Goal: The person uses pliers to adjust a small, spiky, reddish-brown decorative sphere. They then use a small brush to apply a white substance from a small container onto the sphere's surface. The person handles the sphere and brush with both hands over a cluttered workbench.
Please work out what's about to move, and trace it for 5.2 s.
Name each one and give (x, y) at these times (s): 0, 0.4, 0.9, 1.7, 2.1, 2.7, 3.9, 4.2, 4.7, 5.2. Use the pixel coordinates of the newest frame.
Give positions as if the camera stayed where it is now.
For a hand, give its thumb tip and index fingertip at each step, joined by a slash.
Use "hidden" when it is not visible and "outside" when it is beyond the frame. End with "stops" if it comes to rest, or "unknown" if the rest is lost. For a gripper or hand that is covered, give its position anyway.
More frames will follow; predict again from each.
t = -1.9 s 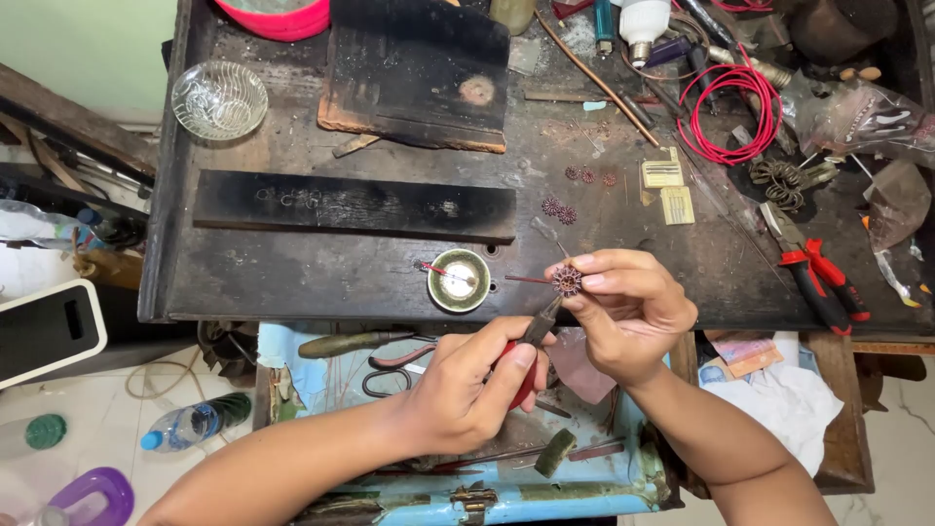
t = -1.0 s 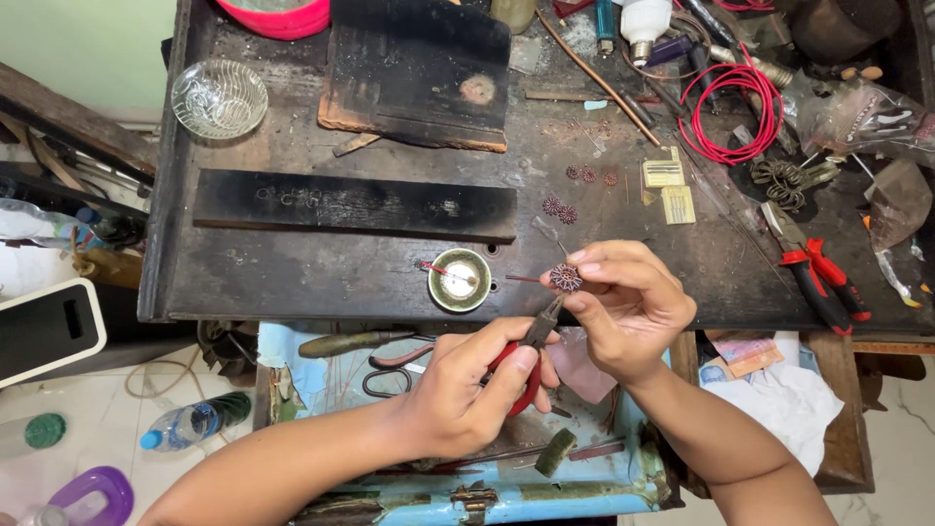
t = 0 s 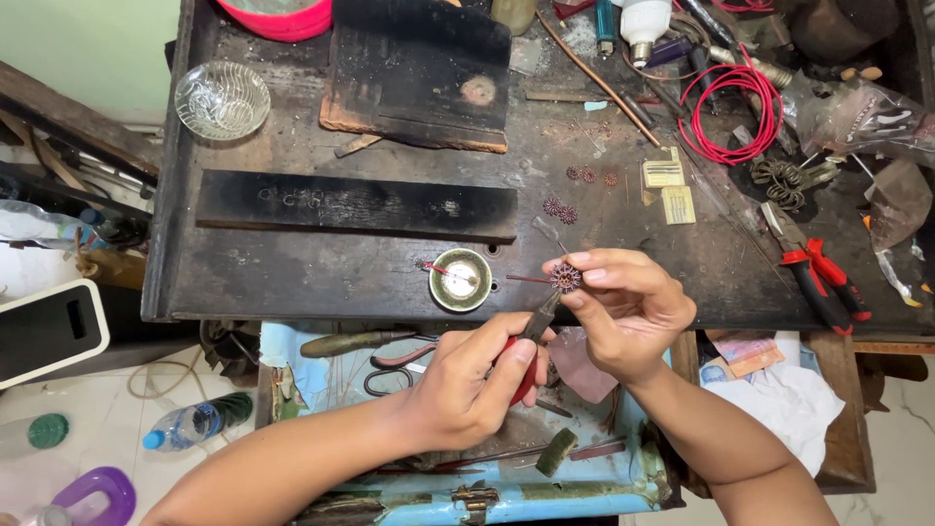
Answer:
right hand: (569, 292)/(590, 283) (568, 291)/(585, 275) (567, 287)/(582, 276) (577, 285)/(579, 268) (571, 289)/(588, 281) (574, 287)/(581, 275) (575, 287)/(598, 275) stops

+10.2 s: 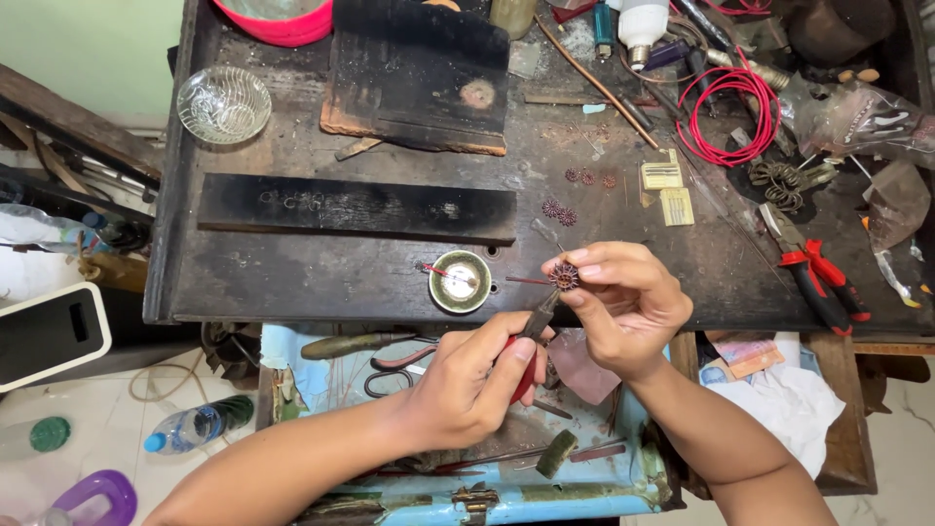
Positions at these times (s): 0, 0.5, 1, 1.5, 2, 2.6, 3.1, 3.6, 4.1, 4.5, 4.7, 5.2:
right hand: (569, 289)/(586, 281) (573, 288)/(586, 281) (570, 291)/(596, 278) (572, 294)/(597, 270) (570, 289)/(574, 267) (573, 284)/(581, 260) (569, 288)/(581, 265) (569, 291)/(584, 275) (569, 292)/(583, 272) stops

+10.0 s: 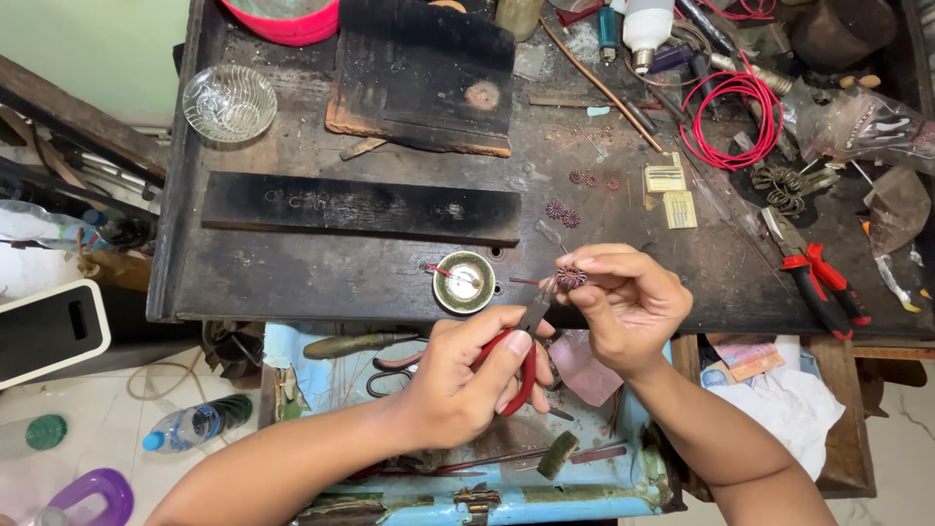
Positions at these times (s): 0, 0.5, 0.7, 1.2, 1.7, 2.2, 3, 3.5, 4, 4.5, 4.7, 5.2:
spiky reddish-brown wire sphere: (571, 278) (570, 286) (555, 297) (539, 322) (540, 330) (540, 330) (567, 273) (551, 284) (536, 295) (535, 289) (534, 295) (532, 312)
small red-handled needle-nose pliers: (520, 336) (514, 333) (480, 318) (473, 325) (480, 339) (479, 340) (520, 332) (473, 290) (476, 302) (478, 297) (478, 299) (480, 321)
left hand: (523, 338)/(549, 336) (524, 343)/(541, 322) (530, 318)/(529, 299) (532, 318)/(531, 318) (526, 317)/(530, 334) (520, 313)/(529, 333) (524, 335)/(546, 329) (518, 297)/(513, 280) (517, 293)/(519, 287) (517, 294)/(518, 282) (522, 297)/(521, 285) (524, 305)/(520, 314)
right hand: (579, 287)/(585, 270) (578, 296)/(583, 275) (559, 311)/(571, 285) (534, 333)/(550, 317) (539, 335)/(547, 328) (537, 336)/(542, 329) (567, 288)/(583, 268) (553, 295)/(569, 274) (540, 307)/(554, 286) (543, 299)/(559, 280) (542, 305)/(555, 281) (528, 319)/(539, 307)

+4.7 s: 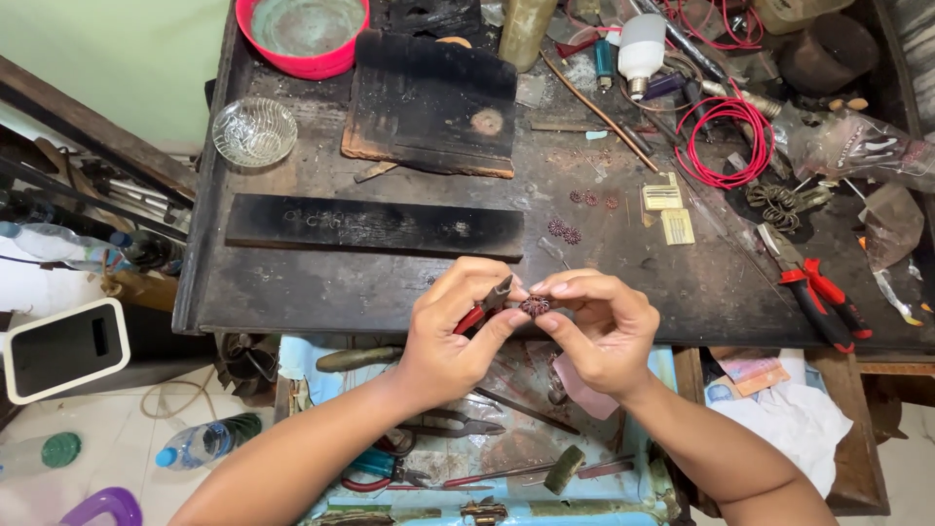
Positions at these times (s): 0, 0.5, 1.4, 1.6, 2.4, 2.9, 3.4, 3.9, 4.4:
spiky reddish-brown wire sphere: (535, 305) (533, 322) (536, 316) (537, 306) (530, 308) (529, 313) (547, 279) (552, 282) (553, 285)
small red-handled needle-nose pliers: (482, 308) (484, 329) (482, 324) (482, 326) (478, 298) (477, 300) (521, 343) (528, 352) (526, 352)
left hand: (523, 306)/(522, 296) (525, 314)/(521, 323) (521, 309)/(521, 311) (518, 306)/(520, 310) (521, 312)/(518, 286) (529, 323)/(513, 297) (524, 344)/(547, 347) (534, 354)/(558, 355) (534, 352)/(551, 363)
right hand: (543, 316)/(555, 293) (529, 329)/(539, 317) (537, 323)/(549, 309) (533, 318)/(560, 293) (529, 318)/(545, 297) (529, 318)/(538, 303) (553, 293)/(558, 273) (560, 295)/(565, 274) (559, 298)/(567, 279)

